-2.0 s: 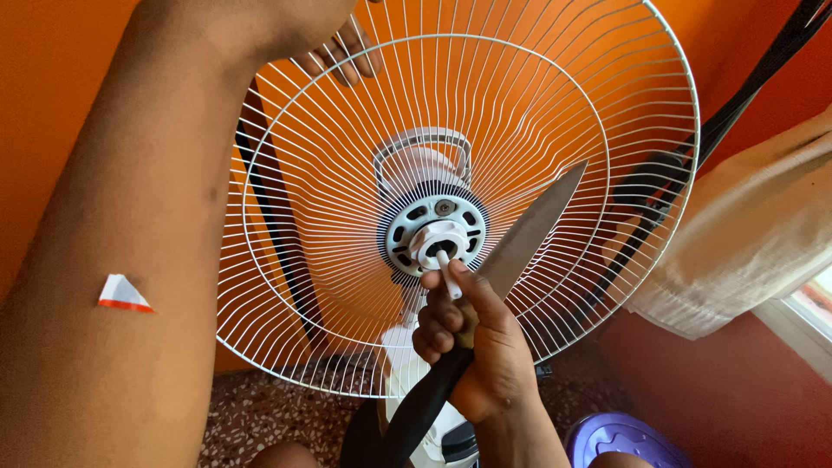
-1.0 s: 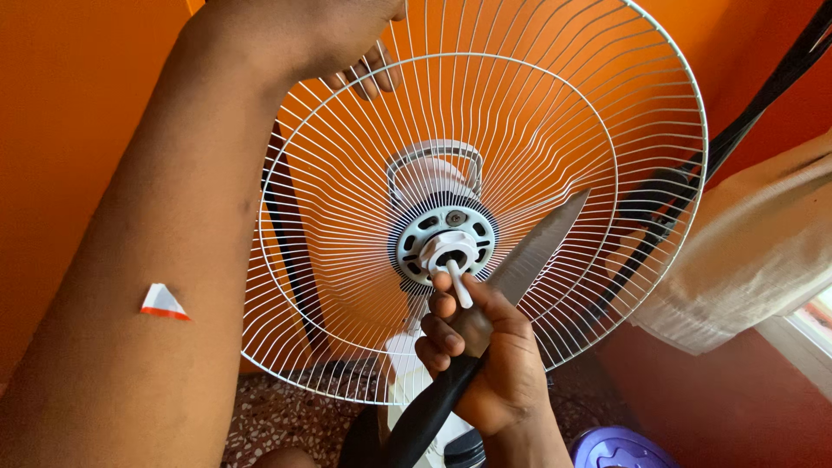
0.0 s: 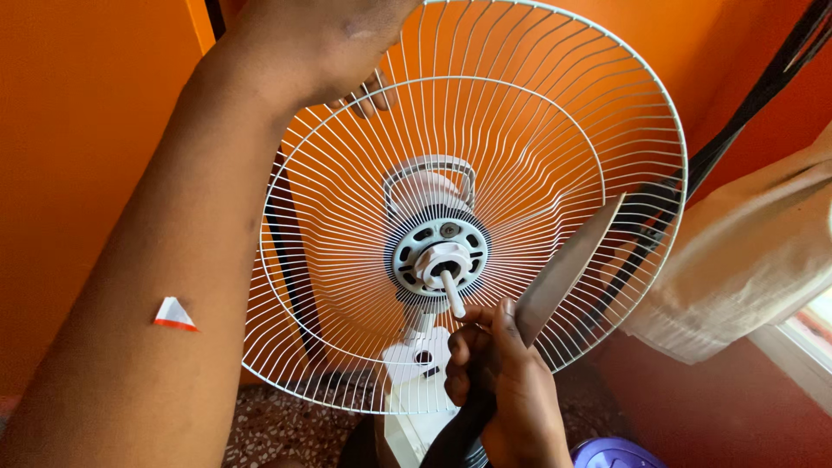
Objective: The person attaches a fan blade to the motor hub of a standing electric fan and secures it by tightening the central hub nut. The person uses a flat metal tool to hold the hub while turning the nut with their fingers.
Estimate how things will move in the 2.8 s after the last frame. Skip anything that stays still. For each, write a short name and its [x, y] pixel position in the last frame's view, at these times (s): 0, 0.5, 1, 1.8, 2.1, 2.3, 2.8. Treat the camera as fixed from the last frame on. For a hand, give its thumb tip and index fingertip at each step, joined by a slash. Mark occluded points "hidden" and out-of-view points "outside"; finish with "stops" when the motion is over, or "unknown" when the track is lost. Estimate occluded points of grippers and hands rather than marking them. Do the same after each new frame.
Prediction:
black-handled kitchen knife: [523, 325] [660, 132] outside [525, 3] [532, 9] [527, 15] [524, 23]
left hand: outside/[376, 23] outside/[343, 80] outside/[341, 77] outside/[332, 59] outside/[334, 50] outside/[374, 13] outside/[389, 10]
right hand: [510, 294]/[465, 317] [628, 110]/[699, 42] outside/[524, 11] [527, 30]/[547, 37] [529, 32]/outside [525, 34]/outside [529, 41]/[539, 15]

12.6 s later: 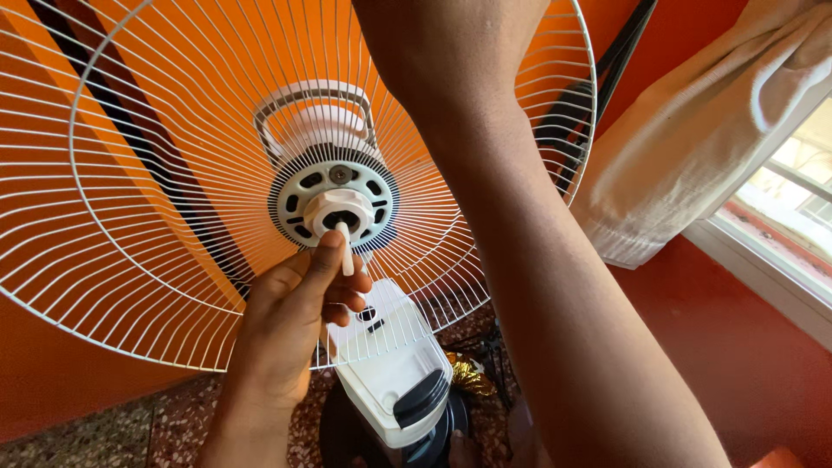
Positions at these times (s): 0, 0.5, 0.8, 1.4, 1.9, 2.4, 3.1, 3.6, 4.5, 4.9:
left hand: [331, 238]/[360, 277] [350, 245]/[366, 285] [330, 248]/[354, 265] [347, 242]/[339, 295] [339, 249]/[358, 286] [325, 257]/[358, 277] [340, 249]/[362, 291] [322, 256]/[355, 278] stops

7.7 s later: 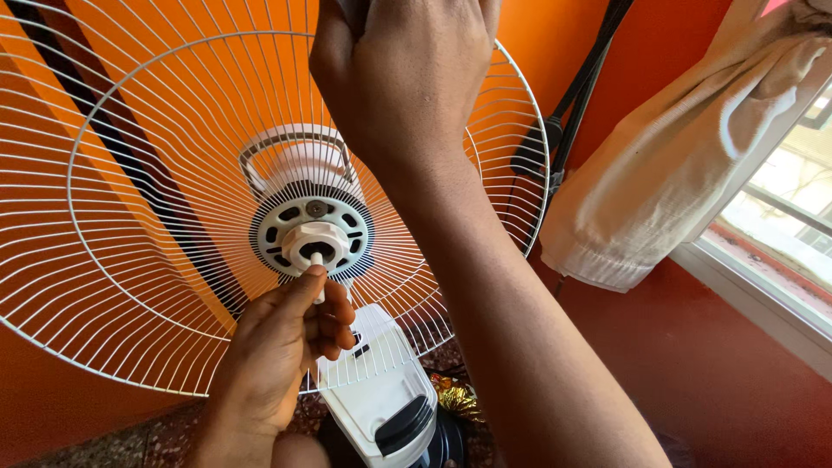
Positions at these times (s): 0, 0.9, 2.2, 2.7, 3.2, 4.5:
black-handled kitchen knife: [354, 13] outside hidden hidden [360, 6] [366, 27]
white fan motor shaft: [317, 276] [314, 288] [312, 292] [314, 294] [314, 293] [322, 286]
left hand: [312, 265]/[340, 303] [312, 275]/[327, 306] [311, 277]/[320, 307] [313, 268]/[333, 305] [313, 266]/[333, 298] unknown
right hand: outside/[363, 20] outside unknown

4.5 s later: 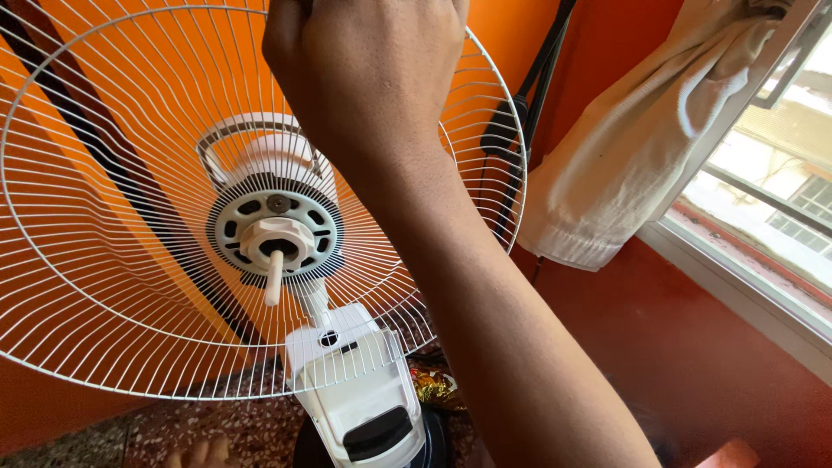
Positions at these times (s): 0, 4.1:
black-handled kitchen knife: [307, 5] outside
right hand: outside/[311, 6] outside

